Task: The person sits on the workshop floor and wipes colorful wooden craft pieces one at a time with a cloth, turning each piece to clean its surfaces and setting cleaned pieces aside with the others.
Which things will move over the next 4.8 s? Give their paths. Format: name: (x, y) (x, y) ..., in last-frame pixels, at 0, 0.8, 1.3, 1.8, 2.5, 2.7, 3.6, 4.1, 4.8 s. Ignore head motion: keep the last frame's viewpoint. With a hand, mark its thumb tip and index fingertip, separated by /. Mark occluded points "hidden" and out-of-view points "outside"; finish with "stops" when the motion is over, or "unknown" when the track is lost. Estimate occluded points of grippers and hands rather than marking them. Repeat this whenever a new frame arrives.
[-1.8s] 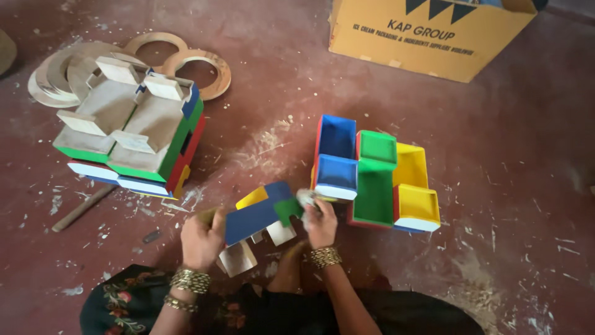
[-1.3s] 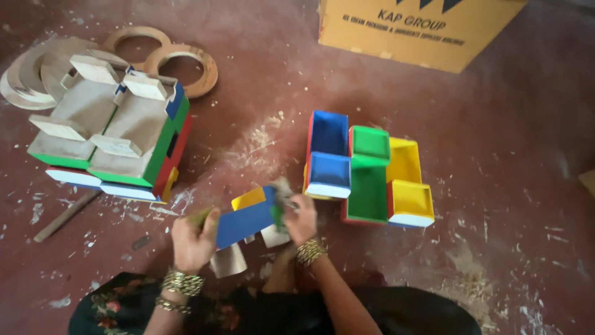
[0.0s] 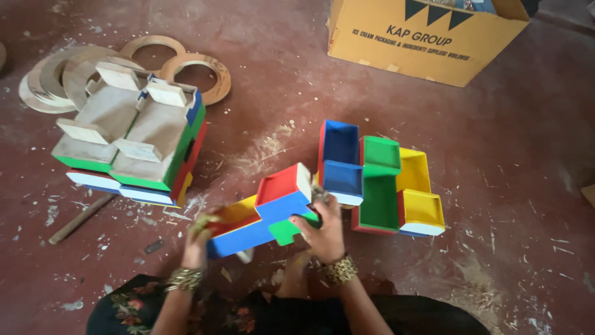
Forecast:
blue-sided wooden toy truck with red interior: (263, 216) (273, 216) (276, 225) (286, 223) (260, 215) (265, 199) (237, 234) (208, 236) (212, 233)
off-white cloth rag: (319, 197) (295, 213) (266, 203) (301, 178) (316, 221) (286, 209) (257, 245) (242, 245) (249, 195)
left hand: (209, 233)/(216, 224) (261, 202)/(261, 186) (284, 223)/(285, 204) (267, 210)/(271, 197) (233, 195)/(231, 190) (244, 193)/(244, 182) (227, 202)/(220, 200) (191, 203)/(176, 202) (213, 184)/(203, 182)
right hand: (292, 219)/(304, 207) (273, 246)/(284, 216) (263, 239)/(269, 207) (324, 169)/(314, 173) (333, 216)/(343, 199) (257, 233)/(260, 207) (257, 240)/(256, 232) (247, 238)/(250, 226) (251, 231)/(248, 219)

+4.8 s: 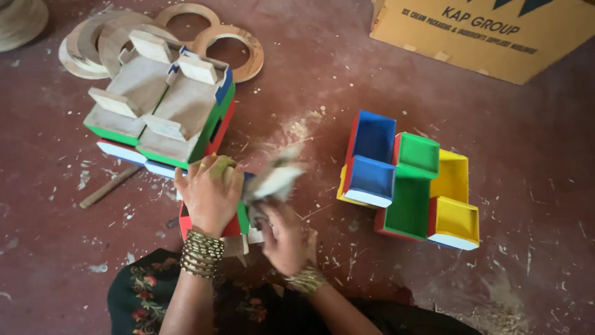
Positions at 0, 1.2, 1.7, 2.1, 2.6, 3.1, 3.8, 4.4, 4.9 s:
blue-sided wooden toy truck with red interior: (234, 217) (237, 202) (284, 210) (277, 199) (272, 174) (289, 178) (319, 185) (303, 195) (302, 178)
off-white cloth rag: (274, 181) (294, 213) (308, 221) (303, 237) (288, 242) (318, 226) (348, 227) (315, 159) (283, 175)
left hand: (239, 167)/(230, 164) (223, 169)/(207, 156) (301, 175)/(269, 161) (297, 169)/(263, 150) (271, 146)/(242, 143) (284, 145)/(269, 150) (310, 147)/(308, 146) (291, 156)/(292, 148) (279, 171)/(282, 156)
right hand: (272, 219)/(271, 206) (322, 191)/(302, 189) (318, 207)/(308, 202) (340, 217)/(324, 215) (301, 245)/(311, 233) (336, 214)/(321, 214) (357, 220)/(349, 218) (327, 179)/(335, 158) (304, 216)/(304, 186)

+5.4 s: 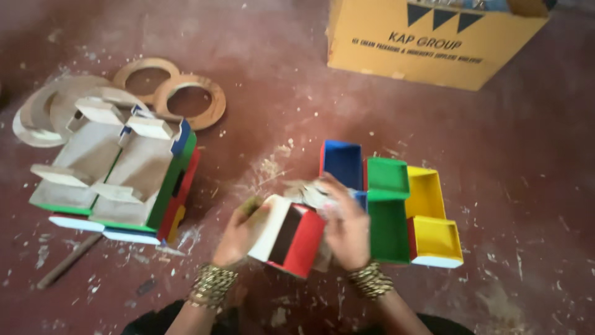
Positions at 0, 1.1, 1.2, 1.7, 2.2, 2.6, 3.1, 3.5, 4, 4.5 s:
blue-sided wooden toy truck with red interior: (289, 237) (256, 245) (268, 243) (230, 227) (219, 224) (222, 247) hidden (362, 223) (410, 195) (437, 208)
off-white cloth rag: (311, 195) (294, 209) (296, 207) (312, 205) (308, 216) (293, 248) (353, 282) (376, 267) (407, 249) (405, 276)
left hand: (267, 209)/(271, 214) (263, 208)/(240, 196) (288, 221)/(243, 193) (235, 188)/(207, 169) (241, 184)/(226, 173) (242, 189)/(227, 183) (277, 201)/(264, 176) (345, 222)/(356, 205) (405, 233)/(413, 223) (313, 204)/(312, 196)
right hand: (325, 210)/(320, 195) (282, 228)/(293, 191) (292, 219)/(295, 197) (336, 201)/(318, 187) (320, 223)/(323, 214) (292, 256)/(290, 242) (363, 255)/(355, 265) (398, 225)/(369, 227) (423, 220)/(411, 218) (403, 244)/(395, 239)

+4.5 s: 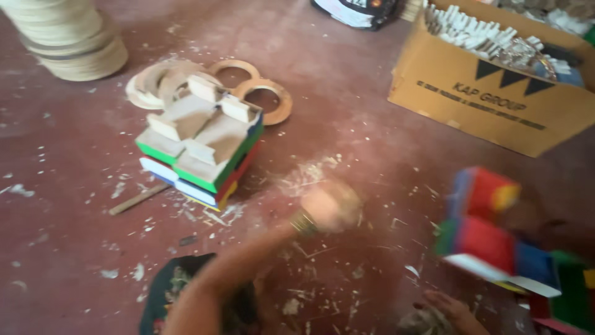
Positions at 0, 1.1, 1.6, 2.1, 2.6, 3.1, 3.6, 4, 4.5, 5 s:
off-white cloth rag: (423, 321) (336, 275) (345, 269) (347, 269) (359, 209) (351, 201) (346, 214) (354, 218) stops
green-sided wooden toy truck with red interior: (219, 144) (267, 149) (337, 232) (333, 236) (333, 248) (333, 253) (334, 255) (339, 254) stops
left hand: (353, 216)/(354, 209) (260, 168)/(254, 160) (292, 223)/(313, 222) (308, 229)/(314, 237) (322, 240)/(315, 223) (314, 249)/(315, 229) (317, 251)/(316, 230) (318, 253)/(319, 233) (318, 251)/(317, 232) (315, 250)/(312, 227)
right hand: (429, 287)/(421, 282) (335, 247)/(331, 242) (349, 238)/(348, 245) (346, 245)/(357, 235) (373, 203)/(384, 198) (334, 216)/(333, 199) (350, 216)/(357, 205) (359, 226)/(352, 213) (357, 233)/(357, 223) (364, 229)/(362, 223)

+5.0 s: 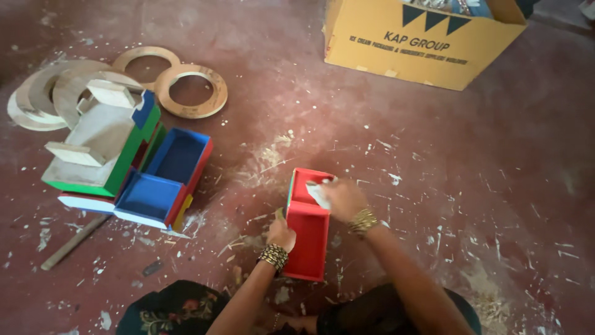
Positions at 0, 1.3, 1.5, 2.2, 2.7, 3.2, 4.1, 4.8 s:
off-white cloth rag: (319, 194) (377, 149) (477, 185) (312, 211) (386, 179) (522, 121) (296, 169) (314, 173)
green-sided wooden toy truck with red interior: (308, 224) (295, 230) (295, 231) (298, 228) (287, 204) (288, 203) (292, 211) (293, 206)
left hand: (287, 230)/(279, 208) (275, 232)/(267, 211) (276, 233)/(267, 212) (278, 231)/(272, 210) (277, 198)/(268, 186) (269, 194)/(266, 184) (276, 202)/(269, 188) (275, 200)/(268, 188)
right hand: (328, 198)/(325, 193) (399, 183)/(410, 175) (369, 194)/(377, 191) (342, 267)/(336, 265) (293, 294)/(288, 288) (446, 189)/(450, 174) (275, 178)/(296, 153) (316, 171)/(307, 167)

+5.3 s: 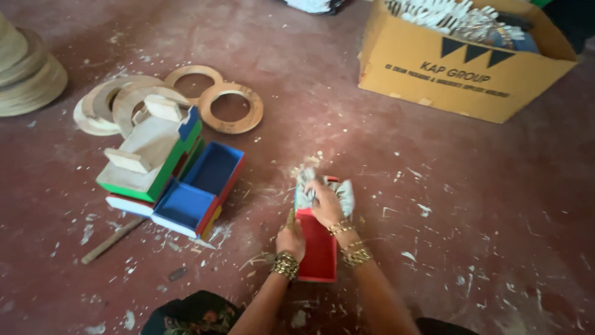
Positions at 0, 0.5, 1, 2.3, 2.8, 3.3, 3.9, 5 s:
off-white cloth rag: (323, 193) (349, 211) (335, 223) (289, 232) (294, 245) (309, 223) (318, 212) (305, 193)
green-sided wooden toy truck with red interior: (316, 233) (313, 227) (307, 225) (289, 233) (291, 230) (294, 228) (292, 229) (294, 233)
left hand: (298, 219)/(292, 208) (294, 217)/(290, 206) (292, 217)/(287, 205) (284, 231)/(282, 230) (291, 227)/(288, 224) (283, 224)/(276, 222) (280, 203)/(262, 191) (297, 259)/(273, 197)
right hand: (315, 200)/(307, 191) (348, 194)/(355, 181) (329, 223)/(332, 226) (286, 246)/(286, 220) (299, 256)/(290, 237) (318, 223)/(319, 206) (314, 215)/(316, 206) (316, 212)/(310, 193)

